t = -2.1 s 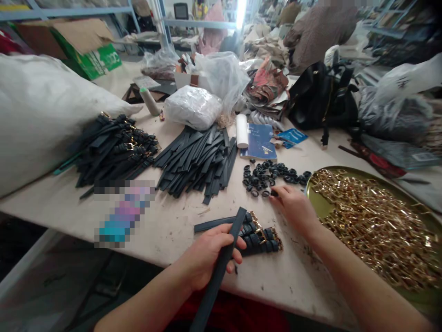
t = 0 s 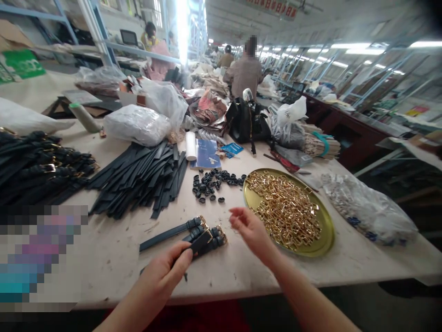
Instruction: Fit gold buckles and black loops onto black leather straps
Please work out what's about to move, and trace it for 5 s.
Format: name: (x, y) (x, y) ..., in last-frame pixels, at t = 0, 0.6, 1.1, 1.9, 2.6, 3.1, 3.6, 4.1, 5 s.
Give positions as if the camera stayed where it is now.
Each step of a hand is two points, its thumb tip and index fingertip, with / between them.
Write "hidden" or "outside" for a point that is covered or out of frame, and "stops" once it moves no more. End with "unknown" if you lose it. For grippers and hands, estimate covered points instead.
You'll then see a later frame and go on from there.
black leather strap: (193, 250) (195, 250) (179, 296) (186, 302) (192, 268) (188, 261) (180, 259) (183, 293) (184, 296)
gold buckle: hidden (243, 194) (195, 291) (185, 305) (190, 265) (188, 257) (198, 237) (197, 271) (186, 294)
black loop: hidden hidden hidden hidden hidden hidden (220, 207) (205, 277) (196, 285)
left hand: (194, 253)/(196, 258) (195, 250)/(194, 266) (190, 302)/(189, 305) (183, 317)/(190, 319) (193, 272)/(188, 284) (199, 264)/(186, 274) (188, 260)/(186, 273) (193, 298)/(195, 303) (184, 307)/(193, 278)
right hand: (229, 219)/(227, 213) (244, 196)/(243, 201) (193, 306)/(191, 307) (190, 304)/(196, 293) (200, 270)/(197, 268) (200, 261)/(196, 268) (221, 205)/(218, 207) (201, 290)/(212, 290) (197, 283)/(200, 277)

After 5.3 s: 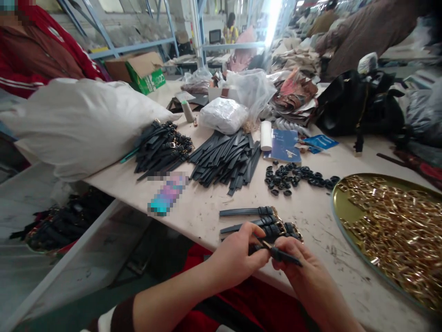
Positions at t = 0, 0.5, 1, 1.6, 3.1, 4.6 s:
black leather strap: (261, 246) (250, 248) (266, 274) (266, 300) (260, 227) (247, 236)
gold buckle: (267, 245) (278, 249) (299, 284) (308, 322) (286, 228) hidden
black loop: (277, 263) (276, 271) (275, 280) (279, 313) (267, 225) hidden
left hand: (267, 254)/(263, 239) (269, 249)/(264, 244) (278, 294)/(280, 287) outside (265, 230)/(260, 241) (248, 190)/(244, 192)
right hand: (287, 242)/(276, 253) (277, 250)/(276, 255) (280, 276)/(278, 275) (289, 310)/(284, 306) (275, 220)/(265, 218) (255, 221)/(250, 209)

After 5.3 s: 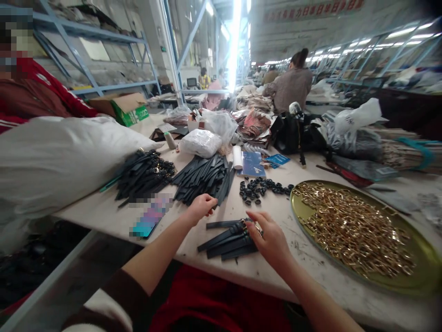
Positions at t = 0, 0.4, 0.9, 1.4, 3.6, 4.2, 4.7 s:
black leather strap: (224, 188) (209, 190) (246, 251) (236, 240) (247, 254) (256, 226) (253, 230)
left hand: (217, 201)/(215, 206) (210, 196)/(208, 200) (224, 268)/(222, 264) (221, 226)/(220, 225) unknown
right hand: (249, 224)/(246, 214) (246, 242)/(240, 237) (271, 228)/(276, 234) (256, 264)/(262, 275) (244, 261)/(247, 235) (316, 211)/(314, 213) (272, 224)/(275, 230)

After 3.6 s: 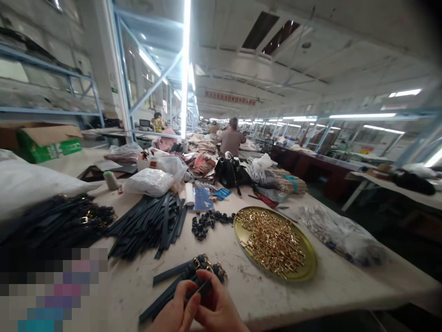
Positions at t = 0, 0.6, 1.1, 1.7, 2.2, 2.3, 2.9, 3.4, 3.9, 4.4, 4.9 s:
black leather strap: (197, 291) (204, 270) (203, 268) (191, 306) (197, 321) (197, 316) (195, 302) (196, 309) outside (189, 326) (192, 292)
gold buckle: hidden hidden (218, 259) (204, 309) (205, 307) (205, 307) (193, 301) (192, 308) (189, 331) (185, 324) (191, 290)
right hand: (196, 304)/(199, 274) (253, 235)/(253, 237) (219, 254)/(223, 259) (205, 309)/(205, 299) (206, 300)/(200, 300) (205, 301)/(198, 296) (201, 297)/(203, 304) (201, 306)/(202, 305) outside (193, 329)/(197, 327) (193, 289)/(199, 293)

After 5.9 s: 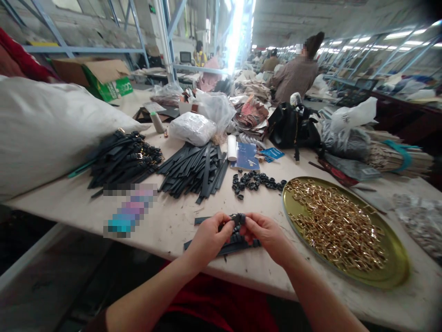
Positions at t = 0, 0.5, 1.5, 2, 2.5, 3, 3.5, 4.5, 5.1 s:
black leather strap: (227, 224) (229, 273) (225, 253) (230, 256) (235, 274) (225, 254) (232, 248) (232, 248) hidden
black leather strap: hidden hidden hidden hidden hidden (213, 180) (238, 211) (225, 220) (235, 273)
gold buckle: hidden hidden (238, 253) (250, 253) (253, 274) hidden hidden hidden hidden
black loop: (241, 219) (239, 271) (232, 251) (234, 255) (238, 274) hidden hidden hidden hidden
black loop: hidden hidden hidden hidden hidden hidden hidden (244, 205) (241, 263)
left hand: (231, 223)/(231, 231) (237, 274)/(240, 278) (233, 255)/(229, 254) (233, 258)/(236, 256) (239, 279)/(237, 294) (213, 206)/(212, 204) (217, 220)/(224, 217) (224, 224)/(227, 226) (233, 270)/(229, 281)
right hand: (244, 216)/(239, 224) (244, 271)/(230, 260) (239, 248)/(241, 256) (238, 251)/(239, 253) (245, 269)/(237, 269) (236, 224)/(233, 216) (264, 201)/(259, 196) (240, 205)/(246, 210) (243, 262)/(242, 257)

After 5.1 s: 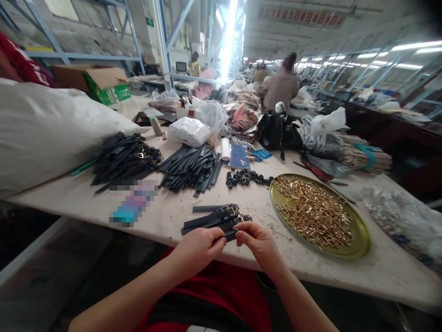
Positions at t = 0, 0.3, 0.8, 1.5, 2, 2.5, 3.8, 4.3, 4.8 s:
black leather strap: (228, 237) (231, 229) (229, 194) (234, 202) (239, 220) (229, 231) (227, 213) (228, 224) (231, 240)
gold buckle: hidden hidden hidden hidden (250, 236) (237, 241) (227, 222) (226, 228) (228, 239)
left hand: (227, 239)/(224, 249) (227, 236)/(231, 223) (228, 199)/(225, 208) (232, 207)/(230, 218) (244, 228)/(243, 226) (234, 237)/(233, 239) (228, 222)/(226, 230) (227, 233)/(225, 240) (235, 246)/(225, 248)
right hand: (235, 233)/(234, 231) (233, 228)/(232, 229) (278, 176)/(276, 177) (280, 193)/(278, 195) (250, 229)/(242, 228) (238, 235)/(238, 214) (232, 217)/(231, 224) (236, 228)/(235, 232) (239, 241)/(236, 251)

